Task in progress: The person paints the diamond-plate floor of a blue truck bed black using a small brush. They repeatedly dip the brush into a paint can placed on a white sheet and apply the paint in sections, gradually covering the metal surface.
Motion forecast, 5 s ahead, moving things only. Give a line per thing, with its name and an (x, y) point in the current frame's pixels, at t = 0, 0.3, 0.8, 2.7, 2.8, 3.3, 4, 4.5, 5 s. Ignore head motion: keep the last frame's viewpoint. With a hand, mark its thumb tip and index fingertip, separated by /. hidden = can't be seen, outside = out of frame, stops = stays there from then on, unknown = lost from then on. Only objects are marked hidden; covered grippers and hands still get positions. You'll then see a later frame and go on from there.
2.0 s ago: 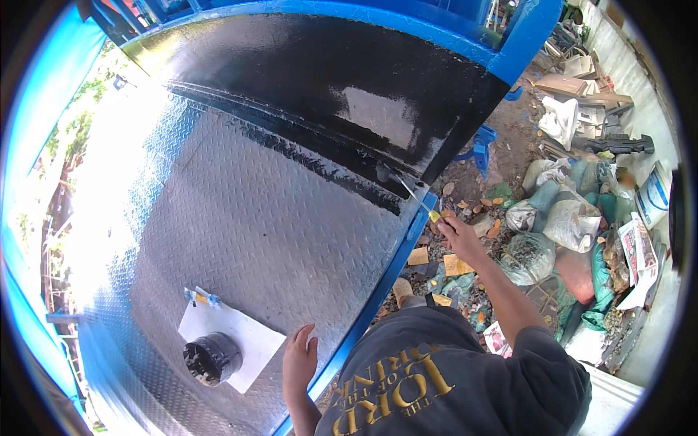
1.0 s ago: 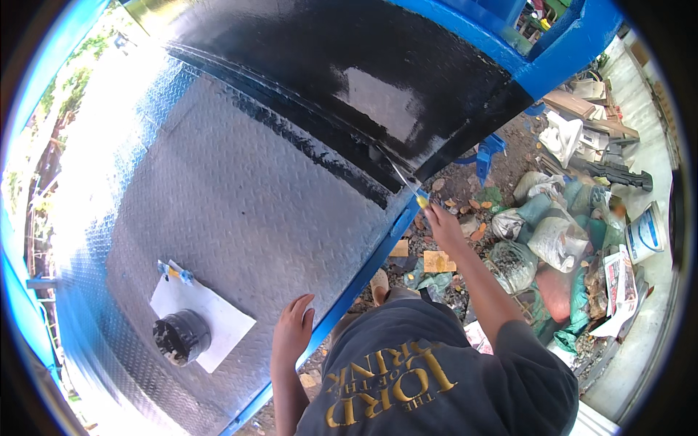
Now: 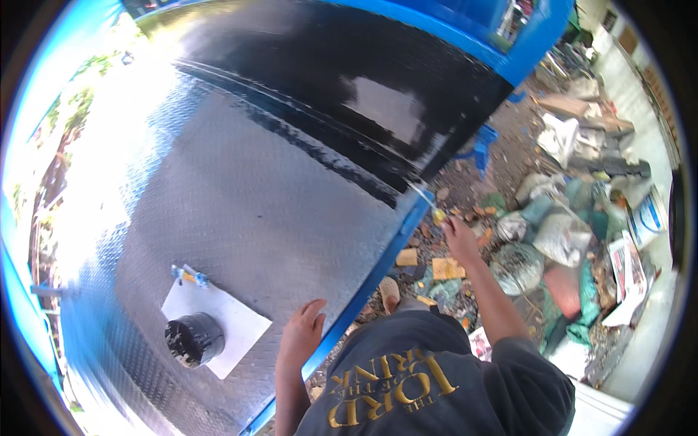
small paint roller with yellow and red handle: (430, 204) (402, 174) (428, 201) (168, 339) (167, 343) (169, 333) (171, 339) (167, 335) (209, 310)
left hand: (323, 316)/(324, 303) (320, 325)/(320, 310) (292, 359)/(287, 346) (232, 340)/(195, 356) (232, 340)/(196, 355) unknown
right hand: (446, 226)/(450, 223) (416, 192)/(420, 190) (441, 220)/(443, 217) (160, 327)/(159, 327) (159, 332)/(160, 332) (166, 325)/(165, 323) (168, 329)/(166, 328) (163, 325)/(162, 325) (215, 304)/(209, 297)

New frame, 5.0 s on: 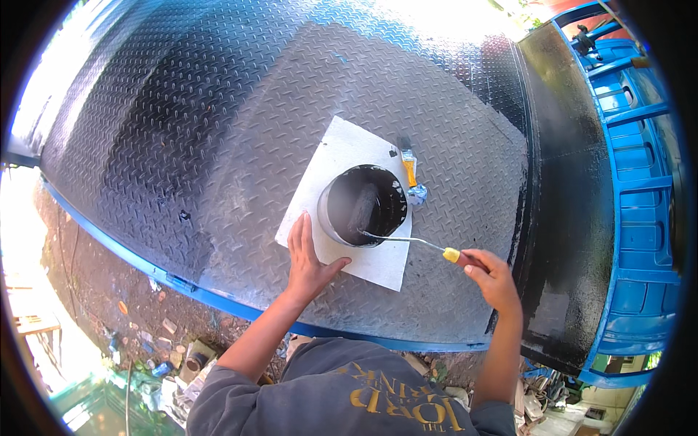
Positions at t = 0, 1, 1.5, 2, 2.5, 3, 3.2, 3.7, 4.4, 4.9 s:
small paint roller with yellow and red handle: (434, 246) (394, 264) (509, 317) (511, 335) (531, 341) (511, 327) (519, 331) (513, 331) (506, 342) (504, 342)
left hand: (344, 262)/(306, 214) (330, 300)/(307, 258) (385, 330)/(399, 310) (396, 317)/(413, 301) (396, 316)/(409, 301) (394, 318)/(409, 305) (385, 313)/(399, 299) (388, 310)/(400, 295) (393, 309)/(407, 295) (395, 310)/(409, 297)
right hand: (467, 269)/(464, 254) (399, 303)/(386, 299) (493, 330)/(484, 325) (505, 335)/(498, 333) (528, 338)/(524, 338) (509, 324)/(507, 324) (517, 330)/(515, 330) (511, 330)/(508, 330) (503, 341)/(501, 342) (502, 341)/(499, 343)

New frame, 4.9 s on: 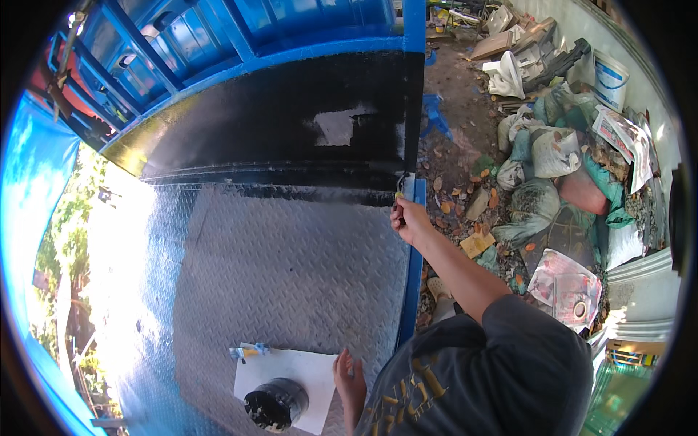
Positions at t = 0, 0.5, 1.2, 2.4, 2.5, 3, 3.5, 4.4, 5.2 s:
small paint roller with yellow and red handle: (398, 193) (395, 195) (398, 193) (395, 173) (385, 154) (334, 160) (351, 159) (371, 151) (372, 133)
left hand: (358, 363)/(344, 352) (360, 362)/(346, 350) (358, 361)/(346, 350) (369, 352)/(355, 342) (369, 356)/(353, 346) (370, 376)/(365, 379) (338, 381)/(317, 392) (337, 382)/(316, 394) unknown
right hand: (398, 195)/(399, 204) (394, 197)/(395, 207) (398, 194)/(399, 202) (417, 197)/(420, 191) (416, 169)/(418, 161) (353, 129)/(338, 134) (357, 138)/(354, 138) (373, 133)/(373, 139) (384, 107)/(382, 112)

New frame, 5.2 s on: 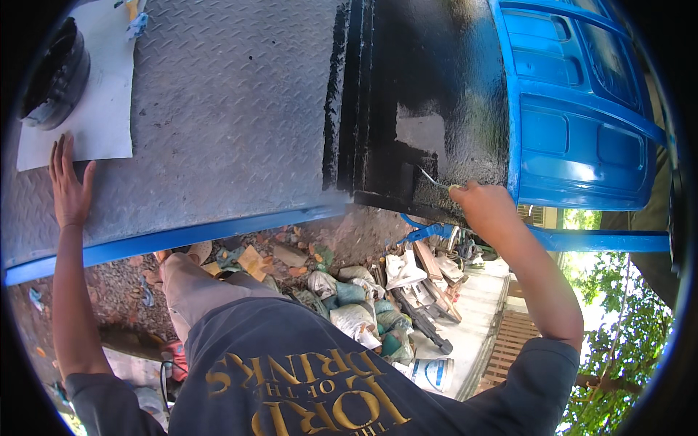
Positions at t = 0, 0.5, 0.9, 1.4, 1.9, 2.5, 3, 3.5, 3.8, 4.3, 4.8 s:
small paint roller with yellow and red handle: (443, 184) (430, 184) (387, 177) (394, 178) (385, 179) (386, 181) (405, 171) (424, 169) (388, 174) (396, 171) (461, 158)
right hand: (473, 203)/(464, 198) (456, 203)/(447, 196) (403, 192)/(401, 189) (414, 194)/(411, 191) (406, 190)/(399, 187) (407, 189)/(398, 187) (430, 174)/(422, 172) (448, 175)/(441, 172) (409, 184)/(404, 181) (421, 180)/(415, 176) (484, 159)/(483, 160)

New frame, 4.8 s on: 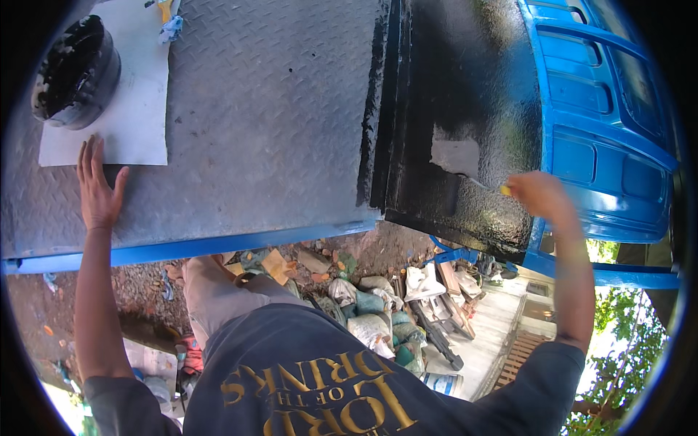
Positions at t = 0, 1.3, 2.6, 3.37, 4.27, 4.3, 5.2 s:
small paint roller with yellow and red handle: (493, 189) (459, 258) (431, 156) (404, 239) (449, 104) (450, 94) (401, 229)
left hand: (120, 165)/(98, 137) (121, 167)/(103, 139) (120, 165)/(100, 135) (118, 160)/(104, 137) (121, 177)/(100, 150) (123, 178)/(102, 151) (120, 170)/(102, 140)
right hand: (514, 191)/(513, 192) (444, 280)/(449, 278) (414, 170)/(425, 163) (385, 260)/(384, 262) (436, 120)/(434, 128) (440, 108)/(437, 117) (383, 249)/(387, 250)

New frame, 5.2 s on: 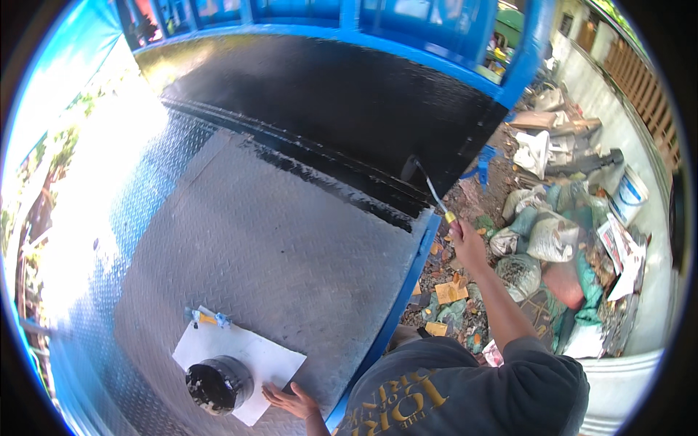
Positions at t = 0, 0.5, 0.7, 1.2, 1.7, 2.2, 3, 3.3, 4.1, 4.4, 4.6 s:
small paint roller with yellow and red handle: (442, 206) (420, 215) (436, 228) (449, 237) (450, 240) (439, 258) (465, 246) (463, 237) stops
left hand: (293, 382)/(268, 384) (287, 379)/(264, 382) (287, 380)/(263, 383) (286, 379)/(263, 382) (285, 380)/(263, 382) (284, 380)/(260, 382) (327, 331)/(303, 326) (329, 320)/(305, 317) unknown
right hand: (451, 231)/(455, 225) (430, 238)/(434, 234) (445, 250)/(448, 246) (456, 257)/(459, 252) (457, 261)/(462, 258) (449, 289)/(452, 275) (484, 258)/(484, 249) (484, 247)/(484, 242) (475, 250)/(476, 248) stops

